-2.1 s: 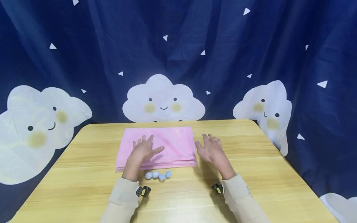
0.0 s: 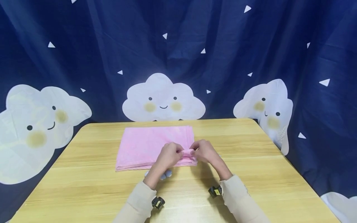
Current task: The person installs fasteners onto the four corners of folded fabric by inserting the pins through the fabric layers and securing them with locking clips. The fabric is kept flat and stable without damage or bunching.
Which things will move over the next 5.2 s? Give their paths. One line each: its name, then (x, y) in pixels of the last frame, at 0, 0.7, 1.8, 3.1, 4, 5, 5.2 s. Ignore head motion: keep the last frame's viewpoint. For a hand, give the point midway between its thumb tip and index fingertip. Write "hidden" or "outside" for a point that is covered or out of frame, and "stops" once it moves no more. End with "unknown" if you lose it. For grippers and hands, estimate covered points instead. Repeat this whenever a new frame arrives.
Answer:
left hand: (182, 155) (184, 151) (183, 150) stops
right hand: (190, 153) (189, 148) (201, 140) (207, 155) (187, 152) stops

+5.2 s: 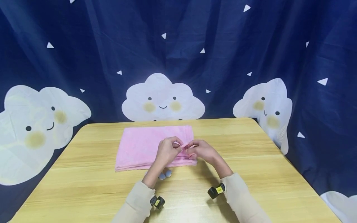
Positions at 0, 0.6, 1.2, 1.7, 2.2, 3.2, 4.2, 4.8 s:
round pale blue fastener cap: (168, 173) (168, 173) (168, 173) (168, 173) (168, 173) (168, 174) (171, 152) (179, 139)
left hand: (182, 148) (182, 149) (182, 150) (182, 149) (177, 149) (169, 175) (173, 154) (180, 138)

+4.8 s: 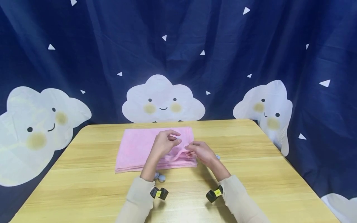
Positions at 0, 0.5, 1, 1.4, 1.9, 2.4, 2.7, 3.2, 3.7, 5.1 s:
round pale blue fastener cap: (179, 140) (182, 140) (183, 143) (185, 144) (185, 144) (186, 146) (186, 146) (186, 148) (186, 148) (182, 143)
left hand: (180, 139) (181, 141) (183, 142) (183, 142) (183, 144) (183, 145) (183, 145) (183, 145) (183, 147) (180, 150)

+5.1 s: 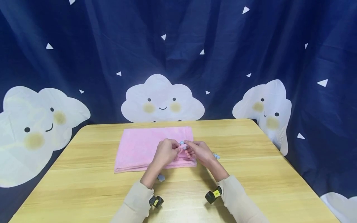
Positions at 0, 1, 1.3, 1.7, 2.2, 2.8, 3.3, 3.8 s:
small light blue fastener pin: (185, 147) (169, 131) (162, 128) (160, 131) (158, 135) stops
left hand: (180, 150) (163, 132) (159, 129) (164, 135) (160, 151) (160, 156) (174, 152) (186, 161)

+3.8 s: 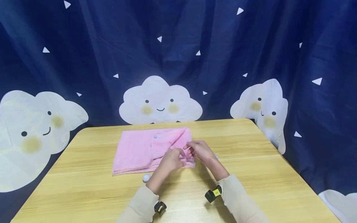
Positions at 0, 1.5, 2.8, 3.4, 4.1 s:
left hand: (184, 161) (180, 150) stops
right hand: (185, 147) (185, 150) (204, 148) (210, 156) (209, 156)

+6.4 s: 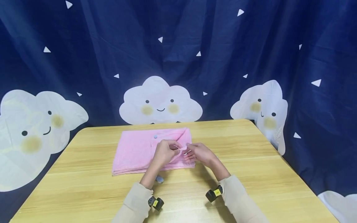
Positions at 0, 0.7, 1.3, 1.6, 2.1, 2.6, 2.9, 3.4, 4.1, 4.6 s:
round pale blue fastener cap: (160, 180) (160, 180) (160, 180) (160, 180) (160, 180) (160, 180) (160, 180) (159, 179) (165, 170) (169, 164)
left hand: (179, 151) (180, 152) (179, 152) (180, 153) (179, 152) (174, 153) (165, 166) (161, 181) (161, 177) (168, 168)

